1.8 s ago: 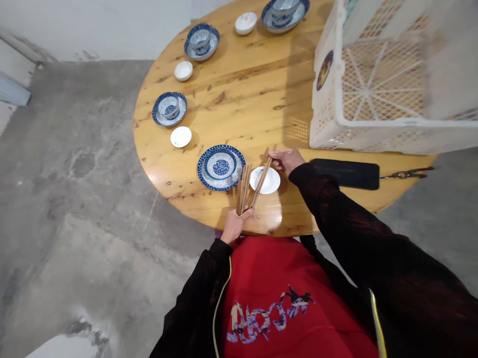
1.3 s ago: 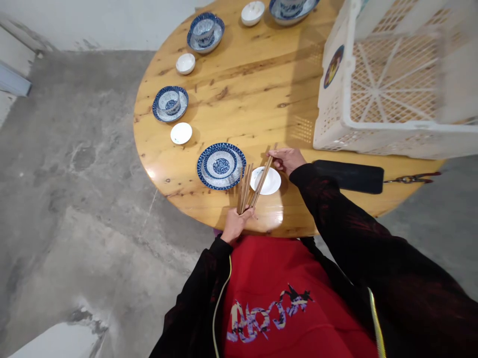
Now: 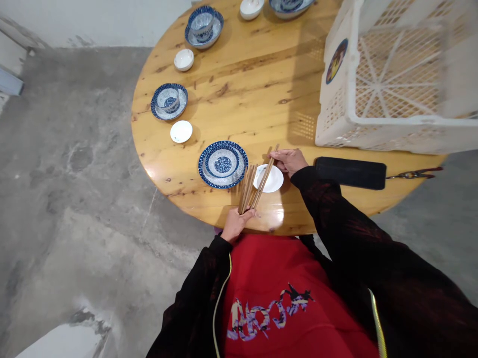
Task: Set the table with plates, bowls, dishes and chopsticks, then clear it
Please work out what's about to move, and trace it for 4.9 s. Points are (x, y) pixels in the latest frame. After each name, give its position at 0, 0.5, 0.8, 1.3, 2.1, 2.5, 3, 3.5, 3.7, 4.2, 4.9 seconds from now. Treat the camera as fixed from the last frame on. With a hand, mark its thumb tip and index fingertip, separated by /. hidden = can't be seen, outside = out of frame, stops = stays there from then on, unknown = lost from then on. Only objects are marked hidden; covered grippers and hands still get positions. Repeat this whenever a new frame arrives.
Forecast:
bundle of wooden chopsticks: (246, 190) (244, 190) (222, 194) (220, 200) (196, 212) (199, 213) (205, 209) (161, 199) (148, 196) (141, 199) (153, 180)
left hand: (257, 211)/(248, 218) (252, 207)/(251, 216) (229, 207)/(234, 214) (220, 214)/(234, 224) (193, 219)/(216, 232) (196, 219)/(220, 231) (206, 218)/(224, 227) (164, 211)/(183, 219) (147, 212)/(169, 215) (136, 216)/(161, 217) (145, 196)/(170, 202)
right hand: (267, 154)/(270, 158) (273, 145)/(275, 157) (300, 150)/(299, 160) (233, 207)/(233, 202) (211, 213)/(215, 209) (201, 209)/(203, 203) (210, 205)/(211, 201) (161, 192)/(168, 191) (145, 191)/(153, 192) (130, 192)/(144, 191) (147, 172)/(161, 171)

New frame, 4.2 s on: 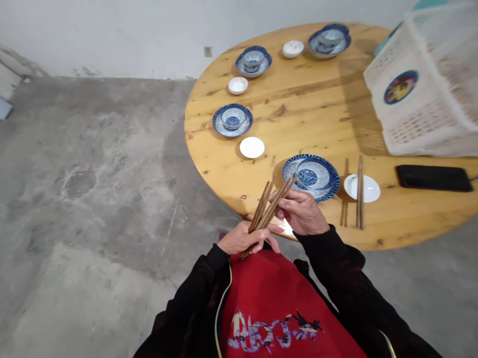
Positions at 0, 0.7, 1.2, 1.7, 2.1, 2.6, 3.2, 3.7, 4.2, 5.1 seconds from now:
pair of wooden chopsticks: hidden hidden hidden (225, 147) (224, 143) (233, 145) (237, 146) (246, 140) (240, 141) (224, 139)
bundle of wooden chopsticks: (267, 211) (277, 187) (250, 161) (214, 149) (216, 139) (209, 130) (220, 136) (229, 137) (231, 144) (226, 136)
left hand: (270, 232)/(284, 232) (278, 206)/(286, 213) (248, 180)/(252, 188) (209, 156)/(219, 172) (215, 146)/(224, 160) (213, 136)/(221, 148) (221, 142)/(227, 153) (227, 145)/(233, 151) (227, 151)/(229, 164) (225, 145)/(230, 153)
right hand: (277, 200)/(273, 200) (287, 176)/(285, 177) (255, 149)/(256, 154) (222, 134)/(222, 143) (227, 125)/(222, 135) (234, 140)/(232, 142) (240, 138)/(237, 141) (246, 128)/(242, 135) (235, 131)/(232, 144) (231, 133)/(227, 138)

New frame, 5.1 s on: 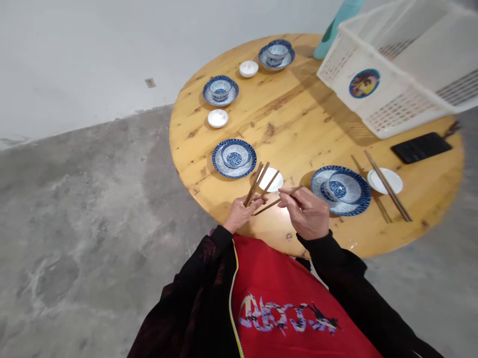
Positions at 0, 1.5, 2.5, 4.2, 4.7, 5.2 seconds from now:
pair of wooden chopsticks: (276, 202) hidden hidden (316, 206) (309, 194) (305, 186)
bundle of wooden chopsticks: (255, 186) (268, 200) (269, 200) (265, 210) (258, 195) (243, 195)
left hand: (267, 200)/(267, 202) (276, 213)/(278, 208) (277, 215)/(279, 208) (275, 222)/(274, 220) (266, 210)/(264, 219) (253, 207)/(254, 209)
right hand: (283, 195)/(277, 199) (277, 203)/(278, 208) (286, 196)/(281, 192) (329, 204)/(323, 203) unknown

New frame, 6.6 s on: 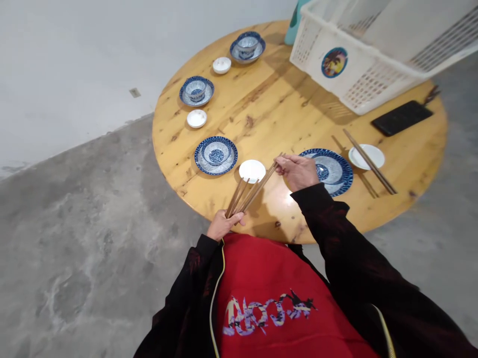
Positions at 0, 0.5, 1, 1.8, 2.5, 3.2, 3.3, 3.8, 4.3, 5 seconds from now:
pair of wooden chopsticks: (261, 185) (252, 186) (250, 179) stops
bundle of wooden chopsticks: (238, 198) (237, 196) (235, 185) (234, 181) (230, 179) (241, 195) (239, 197) (207, 198) (152, 201) (140, 170)
left hand: (245, 214)/(243, 225) (245, 212)/(245, 222) (245, 196)/(246, 201) (244, 192)/(244, 197) (239, 190)/(236, 200) (255, 204)/(257, 215) (254, 206)/(258, 218) (213, 212)/(218, 224) (151, 216)/(165, 223) (136, 179)/(150, 189)
right hand: (274, 160)/(278, 163) (258, 161)/(264, 163) (255, 149)/(263, 152) (253, 151)/(260, 153) (257, 150)/(262, 154) (258, 183)/(253, 185) (254, 182)/(248, 185) (220, 184)/(218, 181) (159, 191)/(162, 186) (136, 156)/(137, 152)

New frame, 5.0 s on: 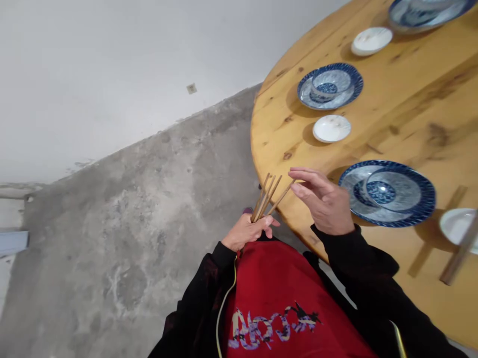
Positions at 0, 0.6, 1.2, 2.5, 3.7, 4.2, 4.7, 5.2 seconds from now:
pair of wooden chopsticks: hidden hidden hidden hidden (310, 99) (334, 77) (372, 42) (325, 112)
bundle of wooden chopsticks: (267, 198) (297, 149) (296, 91) (291, 105) (297, 135) (303, 133) (310, 104) (300, 121)
left hand: (275, 217)/(279, 227) (303, 175)/(286, 178) unknown
right hand: (292, 187)/(287, 179) (295, 138)/(291, 140) (292, 89)/(289, 93) (300, 77)/(300, 74) (316, 60)/(325, 47) unknown

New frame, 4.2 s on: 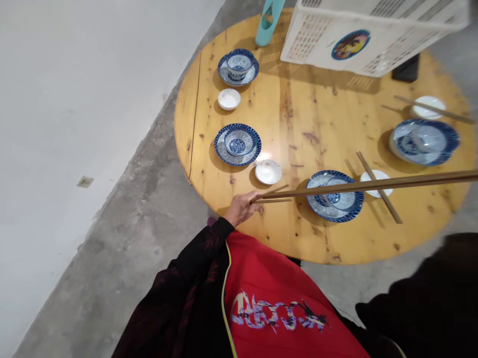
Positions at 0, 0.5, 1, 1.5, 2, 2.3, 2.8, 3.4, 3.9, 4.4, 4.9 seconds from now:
pair of wooden chopsticks: (307, 191) (344, 181) (293, 191) (279, 165) (270, 167) (270, 167) stops
bundle of wooden chopsticks: (270, 196) (272, 188) (273, 200) (265, 172) (256, 167) (258, 168) (258, 167) (251, 167) (243, 171) (258, 185) (278, 203)
left hand: (256, 203)/(264, 198) (270, 192)/(274, 191) (281, 215)/(278, 226) (270, 190)/(266, 198) (262, 186)/(258, 193) (262, 186)/(259, 193) (263, 185)/(259, 191) (257, 182)/(247, 191) (247, 186)/(245, 194) unknown

